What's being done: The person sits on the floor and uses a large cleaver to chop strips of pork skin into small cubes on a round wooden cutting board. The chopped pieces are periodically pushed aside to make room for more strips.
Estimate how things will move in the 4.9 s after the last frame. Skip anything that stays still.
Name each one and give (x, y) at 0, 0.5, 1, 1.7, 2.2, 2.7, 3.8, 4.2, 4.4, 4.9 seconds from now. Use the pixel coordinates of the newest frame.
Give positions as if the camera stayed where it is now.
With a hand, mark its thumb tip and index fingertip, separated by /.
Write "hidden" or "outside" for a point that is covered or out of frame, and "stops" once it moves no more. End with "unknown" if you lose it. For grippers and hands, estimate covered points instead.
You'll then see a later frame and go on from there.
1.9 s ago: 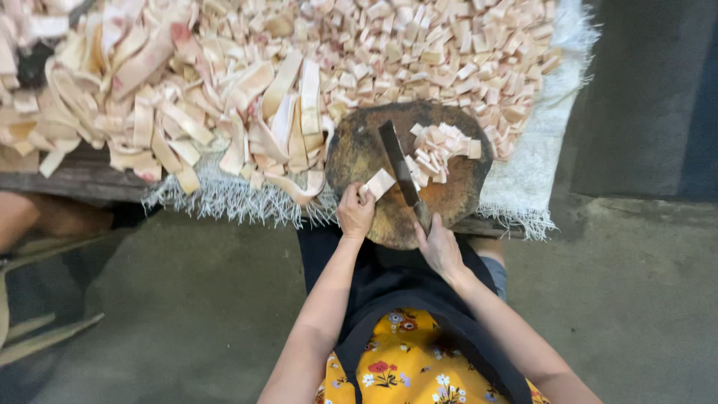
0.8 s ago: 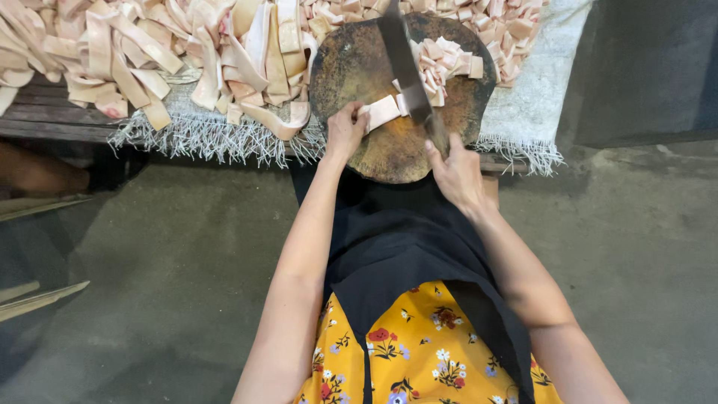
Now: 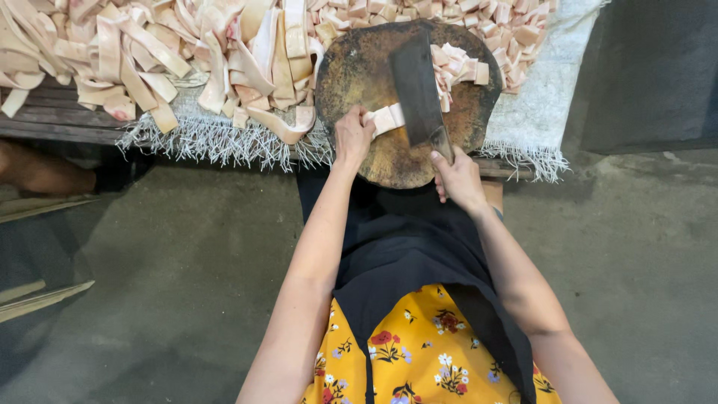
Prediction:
large cleaver: (418, 92) (386, 95) (427, 61) (397, 82) (405, 67) (379, 94) (422, 86) stops
short pork skin strip: (385, 119) (383, 121) (387, 120) (382, 123) (386, 112) (384, 135) hidden hidden hidden hidden
long pork skin strip: (285, 131) (285, 131) (285, 131) (285, 131) (285, 131) (285, 131) (276, 130) (329, 115) (378, 126) (374, 128)
left hand: (372, 121)/(365, 114) (374, 118)/(366, 112) (373, 118)/(364, 104) (360, 127)/(360, 108) (382, 126)/(375, 103) (376, 121)/(369, 106) (289, 130)/(285, 129) (335, 128)/(337, 99) (354, 140)/(359, 125) (339, 140)/(333, 134)
right hand: (432, 150)/(434, 155) (411, 162)/(429, 159) (430, 148)/(443, 134) (421, 149)/(431, 153) (427, 145)/(440, 143) (406, 156)/(423, 152) (442, 152)/(458, 152) stops

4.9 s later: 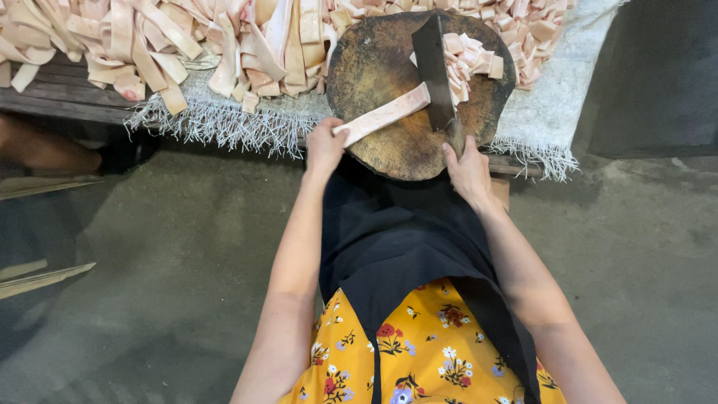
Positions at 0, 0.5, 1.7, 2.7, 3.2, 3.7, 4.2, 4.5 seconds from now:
large cleaver: (433, 74) (451, 54) (391, 83) (425, 78) (407, 73) (413, 94) (393, 67) (431, 67)
long pork skin strip: (384, 116) (372, 120) (363, 124) (365, 121) (385, 110) (377, 116) (372, 121) (385, 113)
left hand: (345, 130)/(339, 124) (332, 139)/(330, 134) (333, 138)/(333, 131) (345, 129)/(343, 123) (362, 120)/(359, 113) (359, 122)/(356, 116) (355, 126)/(358, 116) (368, 114)/(363, 107)
right hand: (445, 145)/(460, 150) (449, 138)/(466, 134) (416, 150)/(434, 149) (442, 143)/(450, 147) (422, 141)/(438, 133) (436, 159)/(448, 159) (415, 128)/(432, 119) (449, 144)/(463, 139)

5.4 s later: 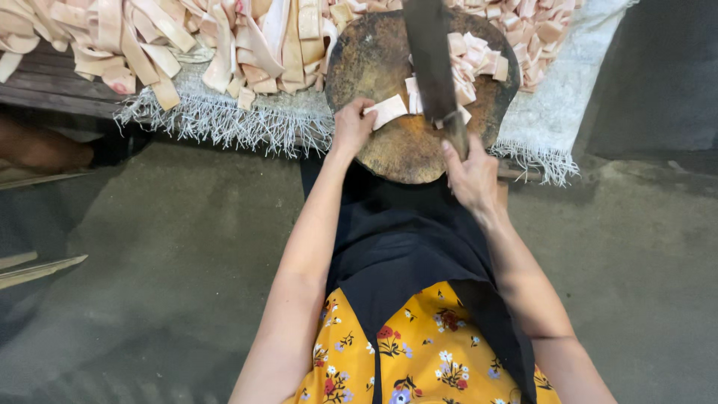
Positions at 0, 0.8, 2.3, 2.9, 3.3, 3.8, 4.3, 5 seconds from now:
large cleaver: (431, 58) (416, 63) (539, 60) (532, 11) (474, 44) (470, 104) (479, 91) (478, 101)
heap of chopped pork skin cubes: (471, 65) (471, 65) (504, 34) outside hidden hidden hidden hidden
left hand: (374, 113)/(369, 104) (382, 109)/(379, 97) (491, 100)/(487, 48) outside unknown
right hand: (446, 142)/(454, 143) (437, 148)/(448, 145) (511, 141)/(522, 145) (507, 115)/(520, 115) (481, 125)/(496, 123) (465, 177)/(476, 176) (472, 165)/(483, 161) (475, 177)/(492, 177)

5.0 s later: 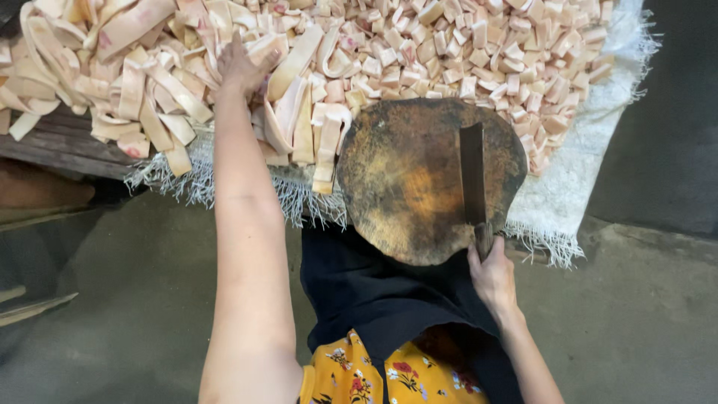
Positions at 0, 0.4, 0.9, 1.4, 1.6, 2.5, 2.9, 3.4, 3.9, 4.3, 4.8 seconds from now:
large cleaver: (472, 174) (477, 167) (472, 166) (469, 161) (471, 161) (491, 168) (517, 149) (469, 158) (455, 153) (488, 138) (445, 154)
handful of pork skin strips: (256, 56) (278, 72) (326, 107) (330, 116) (327, 114) stops
wide pork skin strip: hidden hidden hidden hidden hidden (423, 174) (425, 176) (419, 176) (419, 178) (417, 174) (408, 177)
left hand: (279, 55)/(232, 28) (307, 94)/(261, 52) (328, 109)/(305, 65) (347, 155)/(317, 108) (339, 150)/(318, 121) (398, 175)/(391, 165) (398, 174)/(391, 165) (392, 175)/(388, 165) (389, 177)/(384, 166) stops
right hand: (470, 244)/(487, 244) (471, 241)/(489, 238) (469, 237)/(487, 230) (468, 234)/(486, 228) (470, 231)/(487, 224) (489, 232)/(502, 228) (499, 226)/(515, 213) (477, 217)/(482, 213) (460, 215)/(476, 212) (483, 215)/(495, 208) (456, 220)/(467, 218)

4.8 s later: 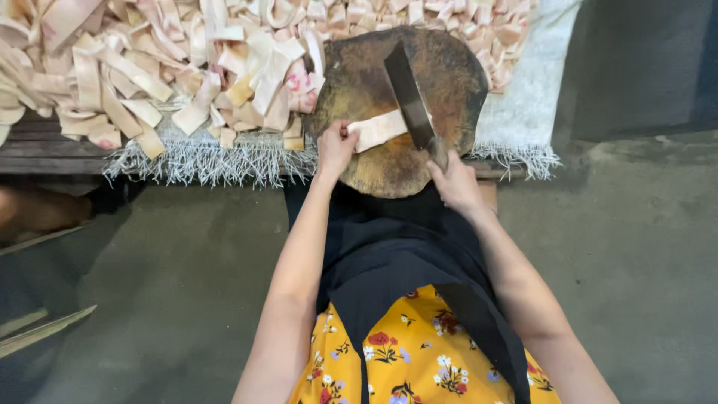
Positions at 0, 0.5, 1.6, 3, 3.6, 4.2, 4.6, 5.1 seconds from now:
large cleaver: (408, 95) (422, 69) (413, 105) (388, 95) (387, 103) (400, 103) (381, 77) (359, 92)
left hand: (357, 130)/(350, 122) (368, 127)/(362, 120) (369, 124)/(365, 117) (374, 125)/(367, 118) (381, 124)/(378, 107) (381, 140)/(375, 113) (367, 134)/(359, 112) (370, 128)/(367, 115)
right hand: (430, 161)/(443, 159) (430, 153)/(443, 142) (429, 165)/(436, 166) (411, 159)/(426, 153) (414, 170)/(431, 161) (423, 168)/(434, 161) (408, 163)/(420, 149) (393, 156)/(409, 136)

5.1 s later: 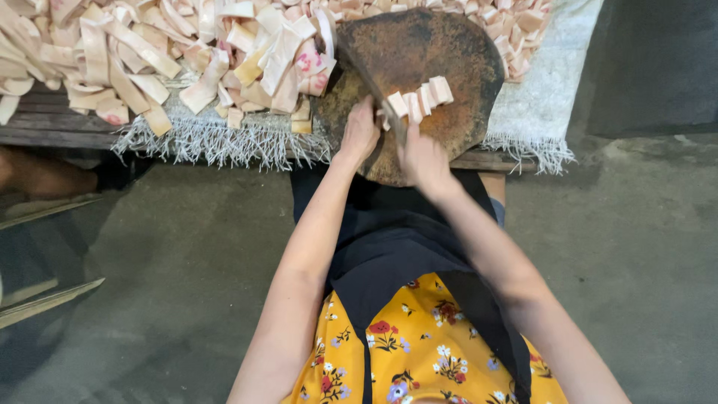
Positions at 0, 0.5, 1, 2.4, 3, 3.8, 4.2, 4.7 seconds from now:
large cleaver: (368, 79) (399, 85) (383, 89) (438, 83) (443, 82) (416, 79) (446, 48) (424, 71)
long pork skin strip: hidden hidden hidden (265, 58) (382, 112) (372, 120) (385, 113) (375, 116)
left hand: (377, 117)/(375, 103) (382, 131)/(378, 109) (376, 123)/(369, 105) (270, 52)/(272, 32) (347, 127)/(343, 116) (339, 130)/(335, 123) (348, 124)/(344, 118) (352, 123)/(348, 117)
right hand: (400, 147)/(417, 127) (424, 155)/(435, 153) (402, 156)/(420, 150) (448, 155)/(464, 153) (450, 152)/(462, 155) (438, 144)/(449, 145) (442, 137)/(455, 132) (440, 141)/(453, 138)

